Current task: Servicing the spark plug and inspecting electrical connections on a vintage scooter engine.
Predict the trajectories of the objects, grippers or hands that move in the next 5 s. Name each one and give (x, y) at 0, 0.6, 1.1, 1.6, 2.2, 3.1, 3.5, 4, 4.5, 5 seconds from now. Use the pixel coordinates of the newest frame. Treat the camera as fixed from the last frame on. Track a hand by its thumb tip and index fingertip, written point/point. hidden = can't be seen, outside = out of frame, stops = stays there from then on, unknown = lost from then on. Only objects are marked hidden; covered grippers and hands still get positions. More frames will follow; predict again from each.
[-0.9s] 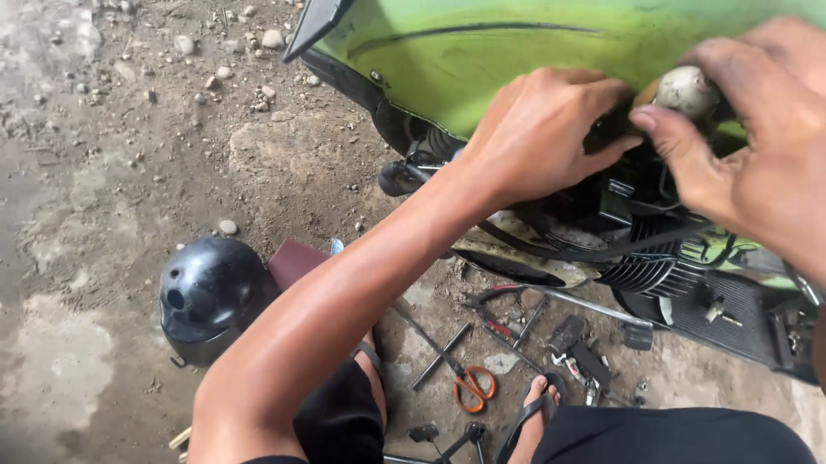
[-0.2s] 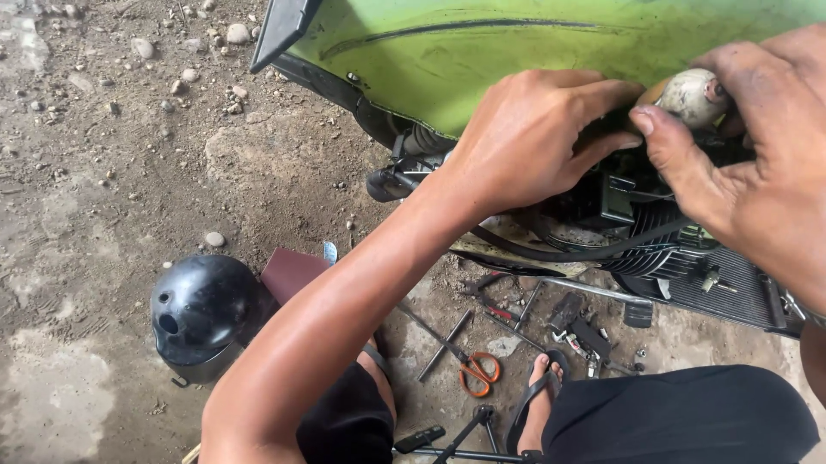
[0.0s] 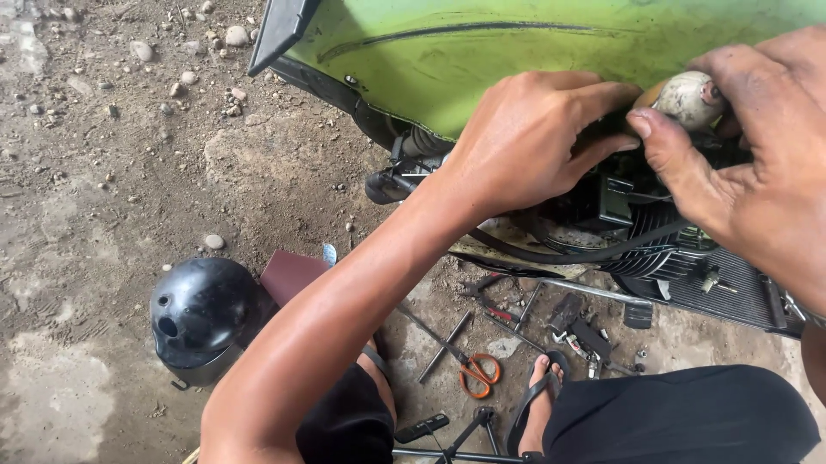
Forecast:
screwdriver with worn bulbous handle: (676, 103) (673, 105) (659, 93) (647, 106) (641, 112) (635, 111) (635, 113) (649, 115) (639, 112) (648, 107)
left hand: (630, 140)/(632, 90) (632, 142)/(625, 97) (628, 143)/(604, 107) (636, 137)/(619, 89) (633, 138)/(630, 63) (634, 140)/(627, 60) (621, 141)/(631, 72) (638, 138)/(633, 65) (610, 138)/(615, 83) (626, 137)/(632, 61)
right hand: (640, 115)/(680, 90) (641, 112)/(685, 87) (628, 97)/(663, 82) (661, 108)/(644, 47) (663, 116)/(656, 70) (655, 109)/(649, 81) (655, 128)/(644, 86) (646, 120)/(665, 68) (644, 125)/(658, 67) (664, 119)/(660, 70)

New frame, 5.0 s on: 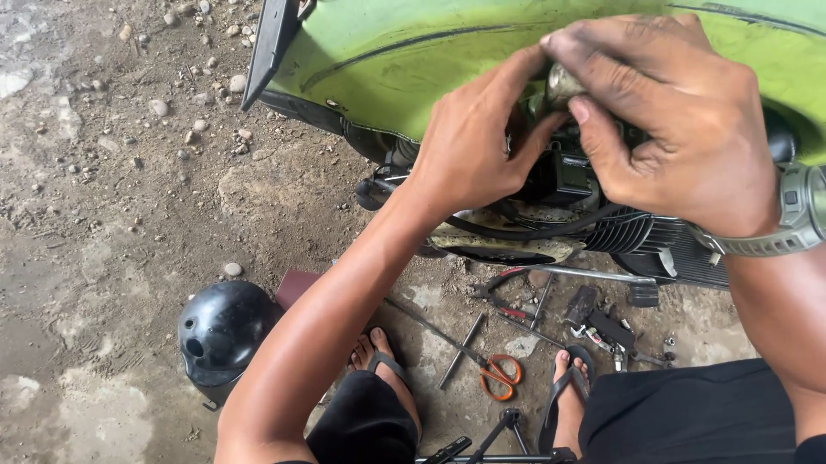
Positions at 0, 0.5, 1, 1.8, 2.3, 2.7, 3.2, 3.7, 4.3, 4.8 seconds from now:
screwdriver with worn bulbous handle: (561, 88) (557, 88) (556, 93) (569, 82) (561, 76) (547, 84) (564, 78) (511, 58) (502, 50) outside
thin brass carburetor jet: hidden hidden hidden hidden hidden hidden hidden hidden (644, 140) outside
left hand: (558, 118)/(548, 52) (569, 118)/(543, 63) (548, 123)/(548, 63) (574, 111)/(558, 12) (581, 107)/(563, 29) (560, 102)/(578, 26) (586, 106)/(582, 27) (530, 36)/(488, 20) (517, 27)/outside unknown
right hand: (568, 95)/(550, 54) (543, 108)/(555, 71) (556, 102)/(552, 54) (672, 126)/(666, 102) (576, 137)/(559, 100) (567, 134)/(557, 114) (577, 133)/(570, 116) (581, 145)/(553, 110) (676, 140)/(679, 127) outside

